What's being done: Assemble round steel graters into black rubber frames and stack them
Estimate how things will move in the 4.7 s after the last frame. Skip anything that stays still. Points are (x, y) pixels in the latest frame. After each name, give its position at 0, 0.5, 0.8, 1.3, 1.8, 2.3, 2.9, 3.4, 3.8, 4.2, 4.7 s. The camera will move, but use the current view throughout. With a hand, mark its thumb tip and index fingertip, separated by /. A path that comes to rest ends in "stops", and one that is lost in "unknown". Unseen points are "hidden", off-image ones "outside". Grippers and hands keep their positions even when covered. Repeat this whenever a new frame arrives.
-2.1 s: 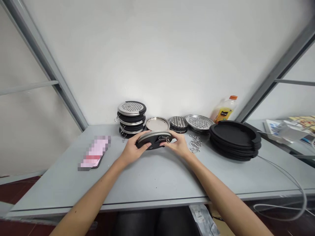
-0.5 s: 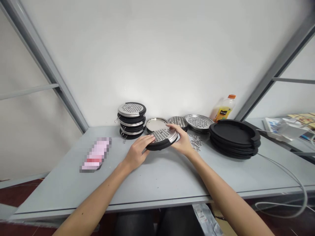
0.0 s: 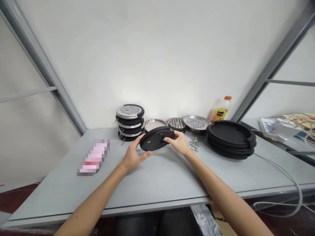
steel grater in black rubber frame: (157, 139) (160, 151) (150, 117) (133, 106) (132, 107) stops
left hand: (151, 150)/(148, 135) (153, 147)/(154, 148) (144, 125)/(144, 118) (127, 111)/(134, 104) (129, 116)/(130, 107) (127, 114)/(129, 107) (145, 131)/(150, 122) (150, 151)/(153, 146) (149, 152)/(152, 149) (148, 150)/(153, 140) (145, 146)/(151, 145)
right hand: (163, 139)/(163, 136) (164, 137)/(165, 143) (188, 120)/(170, 127) (186, 123)/(165, 132) (182, 123)/(165, 133) (174, 127)/(164, 135) (174, 130)/(171, 133) (164, 145)/(162, 145) (164, 144)/(162, 145) (167, 138)/(169, 128) (165, 140)/(164, 131)

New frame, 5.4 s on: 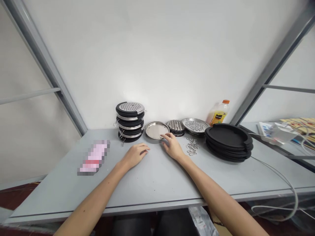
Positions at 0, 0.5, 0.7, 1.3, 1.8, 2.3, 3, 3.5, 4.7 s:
shallow round steel tray: (157, 130) (158, 126) (156, 130) (151, 139) (151, 153) (151, 155) (154, 155) stops
left hand: (147, 152)/(151, 151) (145, 145)/(146, 137) (141, 141)/(138, 129) (144, 145)/(146, 142) (153, 167)/(154, 161) (134, 144)/(141, 133) (150, 152)/(149, 142) (151, 165)/(149, 140) (153, 171)/(149, 140)
right hand: (164, 142)/(160, 136) (169, 135)/(167, 134) (168, 138)/(164, 135) (169, 135)/(162, 135) (163, 138)/(160, 138) (160, 143)/(157, 143) (162, 143)/(159, 144) (162, 143)/(159, 143) (170, 138)/(175, 130)

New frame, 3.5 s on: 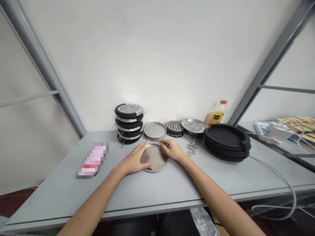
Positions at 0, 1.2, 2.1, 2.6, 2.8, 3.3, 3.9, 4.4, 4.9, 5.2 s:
perforated steel grater disc: (174, 126) (174, 126) (173, 126) (173, 126) (175, 122) (173, 125) (171, 133) (162, 142) (159, 148) (158, 148)
left hand: (151, 166)/(149, 141) (153, 173)/(149, 141) (151, 162)/(151, 145) (151, 162)/(151, 146) (151, 161)/(151, 146) (151, 163)/(151, 148) (149, 158)/(149, 146) (147, 152)/(148, 143) (151, 159)/(152, 151) (148, 153)/(150, 152)
right hand: (162, 144)/(158, 144) (169, 139)/(174, 130) (171, 136)/(177, 127) (171, 136)/(175, 127) (172, 134)/(177, 125) (178, 131)/(177, 122) (177, 133)/(170, 127) (169, 137)/(168, 132) (165, 141)/(164, 136) (165, 141)/(164, 136)

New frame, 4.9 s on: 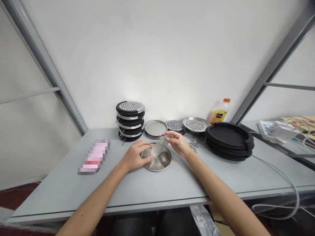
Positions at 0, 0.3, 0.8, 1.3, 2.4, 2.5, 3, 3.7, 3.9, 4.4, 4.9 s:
perforated steel grater disc: (160, 146) (159, 145) (159, 146) (159, 153) (154, 138) stops
left hand: (152, 156)/(153, 148) (149, 151)/(151, 150) (147, 147)/(150, 147) (148, 152)/(151, 153) (139, 140)/(142, 139) (139, 140)/(142, 139) (140, 141)/(141, 135) (141, 140)/(140, 135) (140, 140)/(139, 134) (145, 143)/(138, 129) (144, 141)/(138, 129)
right hand: (166, 139)/(165, 134) (167, 139)/(166, 134) (167, 134)/(163, 134) (160, 145)/(160, 147) (171, 132)/(159, 135) (171, 135)/(158, 135) (167, 136)/(162, 132) (166, 137)/(163, 132) (165, 138)/(162, 131) stops

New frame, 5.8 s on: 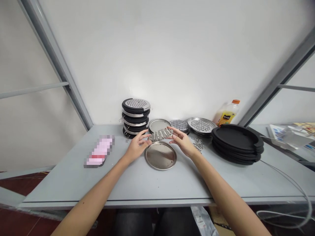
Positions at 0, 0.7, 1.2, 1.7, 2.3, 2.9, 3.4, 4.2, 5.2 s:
perforated steel grater disc: (160, 134) (160, 135) (159, 133) (159, 131) (156, 131) (155, 131) (155, 135) stops
left hand: (151, 140)/(148, 131) (149, 138)/(147, 131) (147, 135)/(146, 131) (145, 132)/(147, 132) (142, 131)/(144, 130) (142, 131)/(144, 134) (144, 135)/(146, 136) (149, 138)/(149, 130) (145, 134)/(146, 127)
right hand: (171, 135)/(167, 127) (171, 134)/(167, 129) (172, 133)/(169, 129) (172, 133)/(170, 128) (172, 134)/(168, 129) (174, 132)/(168, 129) (169, 138)/(163, 130) (165, 145)/(162, 131) (168, 141)/(165, 127)

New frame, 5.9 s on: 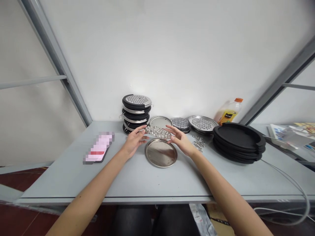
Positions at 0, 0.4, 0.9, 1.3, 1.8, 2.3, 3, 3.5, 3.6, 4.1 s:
perforated steel grater disc: (158, 132) (159, 132) (159, 130) (160, 130) (162, 131) (163, 133) (164, 147) (164, 148) (163, 148) (166, 152)
left hand: (146, 130)/(147, 126) (148, 130)/(149, 128) (148, 132)/(148, 126) (148, 132)/(148, 126) (150, 134)/(149, 127) (151, 136)/(151, 133) (155, 166)/(157, 136) (155, 167)/(159, 137) (155, 166)/(157, 137) (155, 165)/(156, 141)
right hand: (170, 136)/(166, 126) (172, 134)/(168, 125) (172, 134)/(169, 126) (171, 133)/(170, 132) (174, 132)/(173, 130) (174, 131)/(172, 131) (170, 137)/(167, 137) (170, 138)/(166, 135) (170, 138)/(167, 136) (169, 138)/(167, 141)

